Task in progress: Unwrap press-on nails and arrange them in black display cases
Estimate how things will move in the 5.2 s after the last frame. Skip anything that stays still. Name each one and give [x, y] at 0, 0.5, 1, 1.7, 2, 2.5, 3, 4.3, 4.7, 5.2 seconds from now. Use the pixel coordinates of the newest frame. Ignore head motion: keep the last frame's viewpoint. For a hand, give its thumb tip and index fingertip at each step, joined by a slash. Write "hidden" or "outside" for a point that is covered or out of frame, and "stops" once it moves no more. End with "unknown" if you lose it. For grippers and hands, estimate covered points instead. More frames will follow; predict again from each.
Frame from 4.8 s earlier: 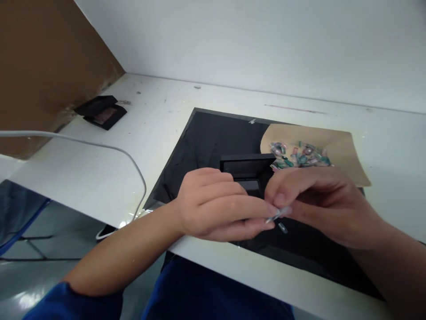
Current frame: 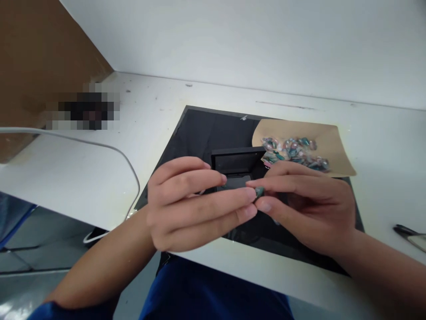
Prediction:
green press-on nail with glitter: [260, 191] [247, 204] [250, 183] [234, 185] stops
right hand: [252, 198]/[247, 188] [250, 202]/[238, 192] [249, 192]/[241, 176] [239, 189]/[229, 177] [239, 190]/[229, 178] [239, 190]/[228, 178] [237, 190]/[229, 179] [235, 191]/[231, 179] [236, 191]/[231, 176] [237, 189]/[238, 184]

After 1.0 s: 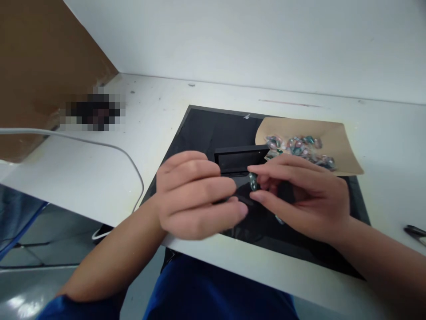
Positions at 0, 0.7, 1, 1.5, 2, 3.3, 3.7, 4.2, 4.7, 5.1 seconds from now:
green press-on nail with glitter: [253, 181] [237, 184] [237, 184] [237, 184] [237, 183] [235, 183] [235, 184] [235, 182] [234, 182] [234, 179]
left hand: [238, 194]/[230, 198] [219, 182]/[226, 178] [220, 179]/[229, 179] [225, 190]/[231, 175] [223, 175]/[229, 175] [227, 188]/[227, 176] [227, 189]/[227, 178] [228, 187]/[225, 176] [226, 186]/[226, 177] [235, 183]/[228, 169]
right hand: [253, 190]/[244, 174] [242, 188]/[232, 176] [242, 188]/[232, 177] [242, 189]/[231, 177] [240, 189]/[232, 178] [238, 190]/[234, 178] [239, 190]/[234, 175] [240, 187]/[241, 183] [239, 187]/[240, 184] [253, 181]/[259, 190]

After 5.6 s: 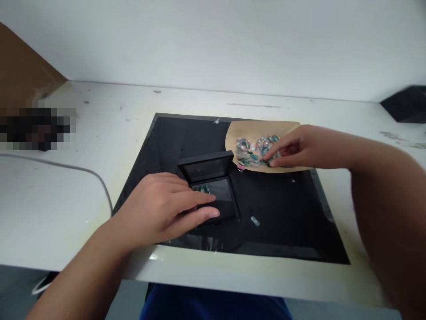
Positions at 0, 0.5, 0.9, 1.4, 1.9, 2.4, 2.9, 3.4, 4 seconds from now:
dark green press-on nail: hidden hidden hidden hidden [358, 116] [288, 157] [222, 200] [213, 192] [214, 191]
left hand: [213, 211]/[214, 200] [213, 209]/[214, 197] [212, 207]/[214, 195] [212, 208]/[213, 196] [210, 206]/[214, 195] [212, 204]/[212, 195] [204, 203]/[205, 205] [193, 200]/[200, 203] [194, 201]/[201, 205]
right hand: [271, 159]/[268, 157] [267, 161]/[266, 159] [275, 144]/[268, 144] [266, 161]/[266, 161] unknown

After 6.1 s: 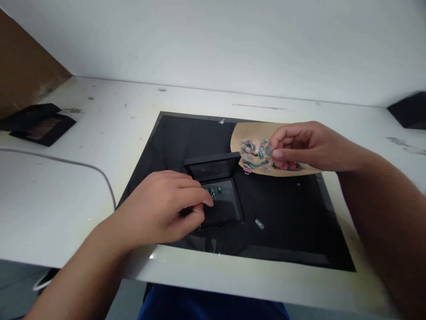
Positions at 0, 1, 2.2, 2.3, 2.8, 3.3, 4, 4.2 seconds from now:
right hand: [271, 156]/[274, 154] [259, 163]/[255, 162] [267, 157]/[258, 155] [264, 159]/[257, 156] [263, 159]/[258, 158] [262, 167]/[266, 164] [272, 143]/[275, 148] [275, 139]/[277, 147]

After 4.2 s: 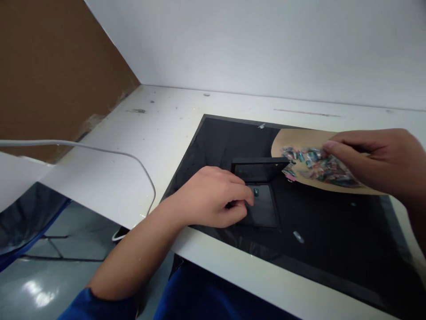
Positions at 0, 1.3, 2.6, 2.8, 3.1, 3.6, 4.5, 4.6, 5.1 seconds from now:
pink and green press-on nail: [324, 151] [277, 220] hidden hidden hidden hidden hidden hidden hidden
dark green press-on nail: hidden hidden hidden hidden hidden [371, 129] hidden hidden [299, 235]
left hand: [238, 201]/[249, 208] [278, 233]/[282, 201] [263, 222]/[261, 219] [263, 224]/[261, 220] [263, 223]/[263, 217] [263, 217]/[261, 215] [262, 212]/[260, 212] [263, 211]/[263, 210] [274, 228]/[276, 221]
right hand: [327, 147]/[328, 156] [281, 223]/[281, 224] [308, 160]/[305, 157] [297, 163]/[288, 159] [297, 162]/[288, 163] [354, 135]/[353, 136] [388, 132]/[397, 153] [375, 144]/[378, 162] [286, 251]/[290, 245]

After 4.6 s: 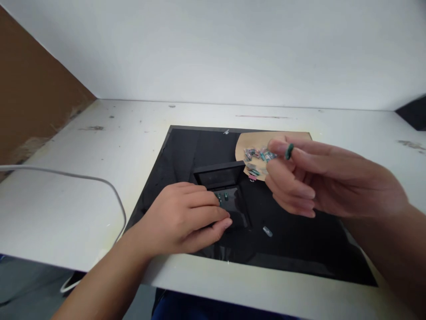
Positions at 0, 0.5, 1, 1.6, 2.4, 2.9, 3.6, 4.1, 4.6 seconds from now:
dark green press-on nail: [290, 151] [238, 242] [248, 266] [240, 225] [234, 200] [233, 197] stops
left hand: [228, 218]/[229, 216] [234, 234]/[236, 227] [245, 270]/[243, 250] [225, 219]/[221, 224] [217, 211]/[213, 209] [214, 211]/[221, 205] [196, 270]/[223, 225] [210, 265]/[223, 222] [215, 251]/[223, 221]
right hand: [288, 148]/[292, 162] [242, 257]/[249, 248] [258, 292]/[250, 264] [230, 226]/[225, 226] [240, 202]/[232, 197] [241, 198]/[236, 193] [280, 163]/[280, 165] [260, 170]/[257, 168] [263, 170]/[252, 171]

